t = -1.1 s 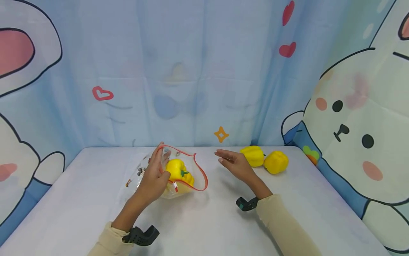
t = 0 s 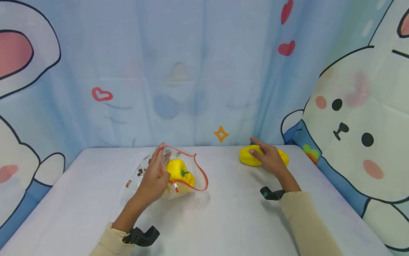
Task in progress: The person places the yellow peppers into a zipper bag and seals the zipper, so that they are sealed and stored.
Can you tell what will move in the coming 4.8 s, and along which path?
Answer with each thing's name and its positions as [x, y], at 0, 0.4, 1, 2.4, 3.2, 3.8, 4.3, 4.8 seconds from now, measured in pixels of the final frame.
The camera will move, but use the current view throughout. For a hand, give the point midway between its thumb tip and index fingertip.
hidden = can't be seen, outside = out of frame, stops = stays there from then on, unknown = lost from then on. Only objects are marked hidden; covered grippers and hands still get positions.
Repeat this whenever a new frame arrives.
yellow bell pepper: [251, 156] [251, 155] [247, 155] [240, 157] [229, 163] [222, 161] [215, 167] [209, 172]
right hand: [260, 144] [261, 144] [260, 147] [253, 151] [242, 156] [236, 155] [229, 160] [223, 164]

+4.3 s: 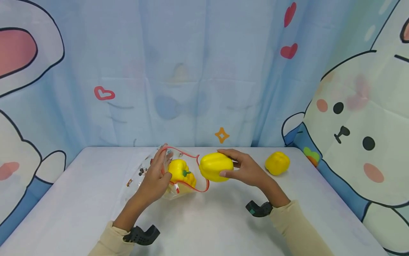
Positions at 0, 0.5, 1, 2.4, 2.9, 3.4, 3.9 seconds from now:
yellow bell pepper: [216, 167] [211, 172] [206, 175] [191, 173] [188, 166] [184, 168] [182, 171]
yellow bell pepper with green stem: [179, 171] [179, 171] [178, 171] [172, 167] [150, 165] [148, 168] [147, 167]
right hand: [230, 161] [224, 165] [220, 169] [205, 167] [202, 163] [198, 167] [199, 166]

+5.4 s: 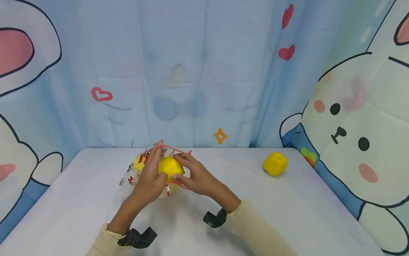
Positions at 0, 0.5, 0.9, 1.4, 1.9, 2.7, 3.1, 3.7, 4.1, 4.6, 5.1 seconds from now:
yellow bell pepper with green stem: [140, 163] [138, 163] [134, 165] [131, 167] stops
left hand: [176, 156] [175, 154] [169, 151] stops
right hand: [185, 166] [185, 164] [191, 163] [202, 158] [217, 155] [240, 152] [253, 147] [268, 143] [275, 143] [287, 145] [291, 156]

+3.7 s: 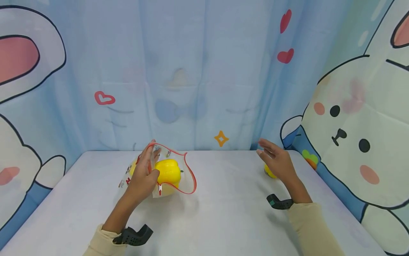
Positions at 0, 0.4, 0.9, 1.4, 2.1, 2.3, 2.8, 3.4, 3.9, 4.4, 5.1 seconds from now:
yellow bell pepper: [167, 173] [168, 173] [168, 173] [168, 174] [170, 175] [169, 175] [170, 176] [169, 175] [170, 175] [171, 175] [178, 180]
yellow bell pepper: [270, 171] [270, 171] [270, 171] [275, 166] [279, 167] [280, 167] [282, 165] [277, 164] [267, 164] [251, 158] [225, 166]
right hand: [269, 144] [275, 145] [288, 147] [292, 157] [287, 164] [288, 163] [289, 158] [284, 156] [274, 157] [256, 155] [232, 162]

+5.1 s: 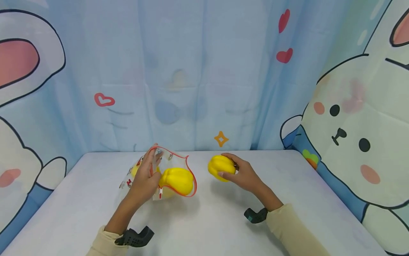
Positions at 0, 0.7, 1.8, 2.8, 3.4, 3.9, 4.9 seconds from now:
clear zipper bag with red zip: [158, 174] [159, 174] hidden [153, 175] [150, 173] stops
yellow bell pepper: [221, 168] [205, 178] [184, 175] [174, 164] [168, 167] [165, 170] [160, 169]
yellow bell pepper with green stem: [135, 171] [136, 171] hidden [135, 172] [132, 174] [130, 174] [128, 175]
right hand: [231, 162] [214, 173] [193, 170] [185, 162] [178, 165] [183, 168] [178, 166]

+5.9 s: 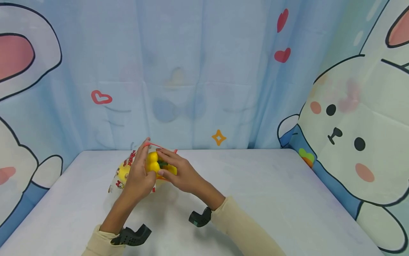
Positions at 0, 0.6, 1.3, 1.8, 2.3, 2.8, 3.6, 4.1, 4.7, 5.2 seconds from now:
clear zipper bag with red zip: [144, 170] [142, 169] [147, 169] [147, 169] [148, 171] [148, 169] [148, 176] [150, 176] [157, 164] [162, 158]
yellow bell pepper: [171, 170] [167, 171] [166, 174] [166, 176] [167, 181] [168, 178] [171, 175] [172, 175] [167, 169] [174, 160]
yellow bell pepper: [154, 164] [149, 162] [152, 164] [151, 165] [154, 168] [155, 167] [161, 185] [164, 194] [148, 167] [151, 154]
yellow bell pepper with green stem: [124, 174] [118, 174] hidden hidden hidden hidden [122, 182] [129, 180] hidden hidden
yellow bell pepper: hidden [153, 183] [151, 186] [149, 187] [150, 189] [150, 188] hidden hidden hidden [169, 177]
left hand: [165, 155] [156, 151] [155, 149] [154, 149] [156, 149] [158, 149] [170, 180] [176, 197] [150, 170] [151, 158]
right hand: [171, 161] [170, 162] [184, 151] [179, 155] [181, 157] [184, 152] [186, 146] [189, 144] [195, 139] [208, 131]

